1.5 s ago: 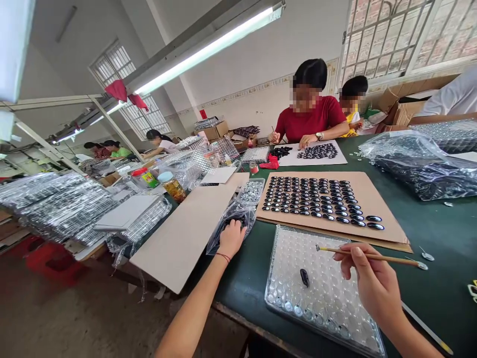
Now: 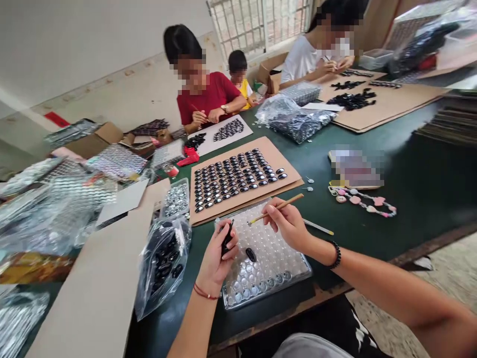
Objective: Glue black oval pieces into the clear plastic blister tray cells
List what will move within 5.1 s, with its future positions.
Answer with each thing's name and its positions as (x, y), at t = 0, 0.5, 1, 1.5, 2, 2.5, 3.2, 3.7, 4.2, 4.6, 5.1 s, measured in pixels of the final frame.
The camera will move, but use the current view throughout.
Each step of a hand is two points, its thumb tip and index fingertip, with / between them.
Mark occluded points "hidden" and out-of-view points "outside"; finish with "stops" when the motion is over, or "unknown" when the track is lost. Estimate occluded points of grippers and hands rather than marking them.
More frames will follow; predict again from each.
wooden picker stick with yellow tip: (277, 208) (277, 217) (278, 235) (275, 243) (276, 246) (277, 238) (265, 208) (288, 159) (281, 156) (283, 147) (274, 251)
black oval piece: (227, 239) (235, 238) (241, 244) (244, 241) (247, 242) (245, 242) (250, 227) (274, 173) (281, 167) (277, 169) (277, 169)
small silver rhinestone: (249, 223) (246, 232) (245, 237) (246, 237) (249, 239) (249, 240) hidden hidden hidden hidden hidden
left hand: (229, 226)/(230, 223) (245, 234)/(246, 233) (251, 242)/(250, 243) (254, 242)/(253, 232) (255, 243)/(255, 233) (253, 242)/(255, 236) (250, 237)/(249, 226) (244, 234)/(247, 230) (249, 227)/(251, 217) (253, 229)/(251, 225) (251, 232)/(253, 227)
right hand: (270, 208)/(265, 217) (267, 219)/(263, 227) (264, 237)/(259, 243) (261, 243)/(258, 247) (261, 245)/(258, 250) (259, 236)/(259, 244) (259, 226)/(256, 221) (277, 173)/(278, 170) (283, 165)/(282, 165) (280, 157)/(281, 158) (261, 260)/(271, 273)

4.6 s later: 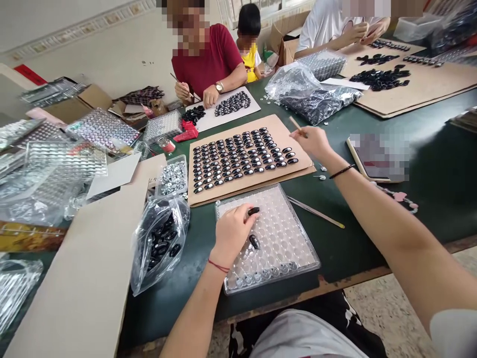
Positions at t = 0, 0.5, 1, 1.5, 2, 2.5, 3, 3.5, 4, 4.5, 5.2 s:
wooden picker stick with yellow tip: (296, 125) (284, 242) (318, 233) (291, 186) (289, 201) (312, 196) (307, 198) (304, 201) (300, 215) (281, 226) (284, 237)
black oval piece: (253, 211) (255, 212) (249, 219) (241, 221) (258, 226) (251, 231) (255, 227) (251, 223) (248, 225) stops
small silver rhinestone: hidden (273, 274) (285, 252) (263, 208) (258, 215) (265, 209) (262, 211) (262, 215) (257, 223) (253, 224) hidden
left hand: (255, 214)/(253, 210) (253, 218)/(255, 212) (255, 217)/(253, 214) (237, 213)/(236, 221) (256, 226)/(255, 221) (212, 202)/(221, 198) (250, 227)/(254, 219) (250, 226)/(252, 210) (252, 226)/(254, 222) (259, 228)/(258, 219) (259, 229)/(258, 222)
right hand: (292, 136)/(292, 138) (270, 252)/(277, 264) (292, 242)/(296, 248) (276, 189)/(271, 200) (270, 205)/(268, 213) (294, 197)/(282, 205) (286, 199)/(277, 208) (283, 203)/(274, 212) (273, 218)/(268, 224) (262, 227)/(261, 229) (261, 233)/(259, 236)

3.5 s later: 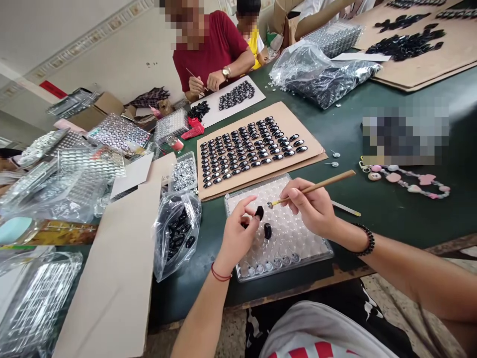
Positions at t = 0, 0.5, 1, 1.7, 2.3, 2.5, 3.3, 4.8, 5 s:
wooden picker stick with yellow tip: (313, 188) (309, 203) (290, 215) (294, 225) (264, 192) (268, 187) (290, 122) (290, 184) (280, 201)
black oval piece: (259, 213) (256, 215) (257, 216) (257, 218) (260, 217) (263, 210) (292, 131) (289, 136) (289, 136)
black oval piece: hidden hidden hidden hidden hidden hidden (241, 243) (255, 252) (255, 252)
small silver rhinestone: (270, 205) (265, 212) (262, 214) hidden hidden hidden hidden hidden hidden
small silver rhinestone: hidden hidden hidden hidden hidden hidden hidden (261, 193) (258, 205)
left hand: (259, 216)/(260, 201) (261, 216)/(263, 212) (268, 218)/(267, 210) (268, 219)/(267, 213) (272, 221)/(269, 211) (263, 216)/(260, 204) (230, 206)/(233, 199) (242, 205)/(240, 196) (249, 209)/(252, 210)
right hand: (291, 192)/(282, 201) (281, 207)/(277, 214) (270, 217)/(270, 219) (270, 222)/(269, 226) (266, 212)/(265, 209) (269, 204)/(265, 199) (292, 128)/(294, 128) (271, 195)/(270, 197) (265, 207)/(264, 207)

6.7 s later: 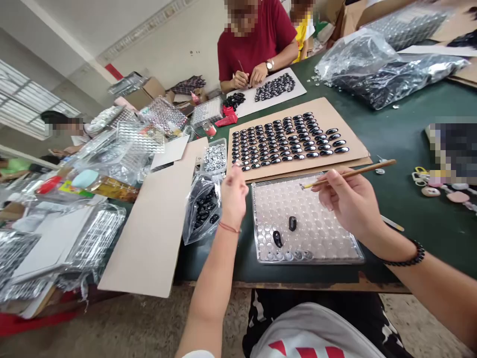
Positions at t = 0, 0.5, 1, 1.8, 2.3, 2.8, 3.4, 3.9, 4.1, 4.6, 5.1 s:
wooden picker stick with yellow tip: (350, 174) (346, 178) (330, 195) (326, 207) (322, 184) (303, 183) (332, 102) (348, 89) (331, 182) (329, 241) (310, 190)
black oval piece: (292, 223) (292, 223) (292, 223) (292, 223) (292, 223) (292, 223) (285, 215) (285, 210) (289, 215) (277, 210) (272, 202)
black oval piece: (260, 197) (258, 195) (286, 203) (284, 200) (277, 203) (294, 199) (330, 119) (329, 124) stops
small silver rhinestone: (303, 187) (295, 190) (290, 197) (289, 198) hidden hidden hidden hidden hidden hidden hidden
small silver rhinestone: hidden hidden hidden hidden hidden hidden hidden hidden hidden (302, 243) (293, 194)
left hand: (242, 171)/(246, 169) (273, 189)/(274, 193) (297, 207)/(295, 198) (293, 202)/(292, 194) (286, 198)/(290, 198) (293, 202)/(290, 189) (287, 214)/(290, 213) (289, 212)/(291, 211) (288, 218)/(296, 210) (290, 208)/(295, 208) (288, 199)/(287, 194)
right hand: (329, 173)/(319, 182) (318, 181)/(314, 187) (309, 195)/(304, 202) (301, 202)/(300, 207) (310, 185)/(305, 200) (298, 194)/(293, 193) (332, 118)/(330, 119) (341, 100)/(331, 115) (323, 174)/(318, 200) (310, 244)/(312, 250) (299, 194)/(298, 197)

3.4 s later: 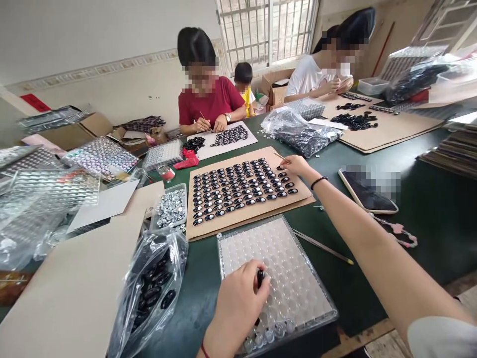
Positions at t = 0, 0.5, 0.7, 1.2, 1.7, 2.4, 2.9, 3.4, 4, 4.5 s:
wooden picker stick with yellow tip: (280, 156) (289, 151) (296, 241) (310, 317) (279, 249) (288, 255) (301, 248) (305, 237) (296, 269) (296, 269)
black oval piece: (260, 277) (259, 272) (264, 277) (251, 278) (245, 269) (238, 264) (243, 269) (221, 259) (254, 264) (254, 263)
small silver rhinestone: hidden hidden hidden (285, 329) (265, 256) (259, 258) (258, 261) (264, 254) (259, 266) (259, 263)
left hand: (262, 278)/(266, 275) (264, 275)/(266, 272) (265, 283)/(270, 269) (264, 274)/(269, 270) (261, 263)/(259, 253) (252, 254)/(253, 261) (264, 265)/(263, 252) (211, 242)/(223, 245) (267, 268)/(263, 252) (268, 267)/(262, 253)
right hand: (282, 167)/(281, 168) (286, 160)/(282, 168) (288, 235)/(289, 260) (293, 329)/(296, 336) (271, 256)/(270, 257) (272, 259)/(267, 259) (284, 253)/(274, 259) (295, 236)/(282, 242) (276, 274)/(270, 274) (275, 272)/(271, 274)

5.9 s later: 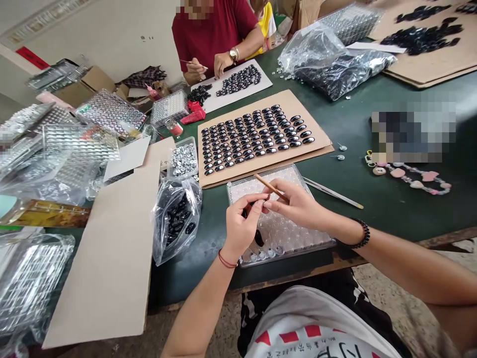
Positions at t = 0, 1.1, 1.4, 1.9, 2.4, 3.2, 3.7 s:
wooden picker stick with yellow tip: (271, 188) (291, 101) (299, 85) (297, 247) (286, 194) (298, 192) (306, 182)
black oval piece: (264, 203) (289, 115) stops
black oval piece: hidden (235, 186) (235, 185) (247, 194) (246, 209) (249, 206) (245, 205)
small silver rhinestone: hidden hidden hidden hidden (265, 201) (264, 197) (268, 191)
left hand: (262, 201)/(268, 198) (232, 193)/(231, 182) (234, 192)/(235, 183) (246, 192)/(250, 189) (260, 200)/(263, 191) (258, 195)/(258, 204) (256, 195)/(259, 192)
right hand: (264, 203)/(264, 198) (294, 113)/(291, 113) (295, 98)/(293, 103) (281, 258)/(288, 265) (272, 197)/(273, 201) (278, 195)/(276, 199) (285, 186)/(283, 194)

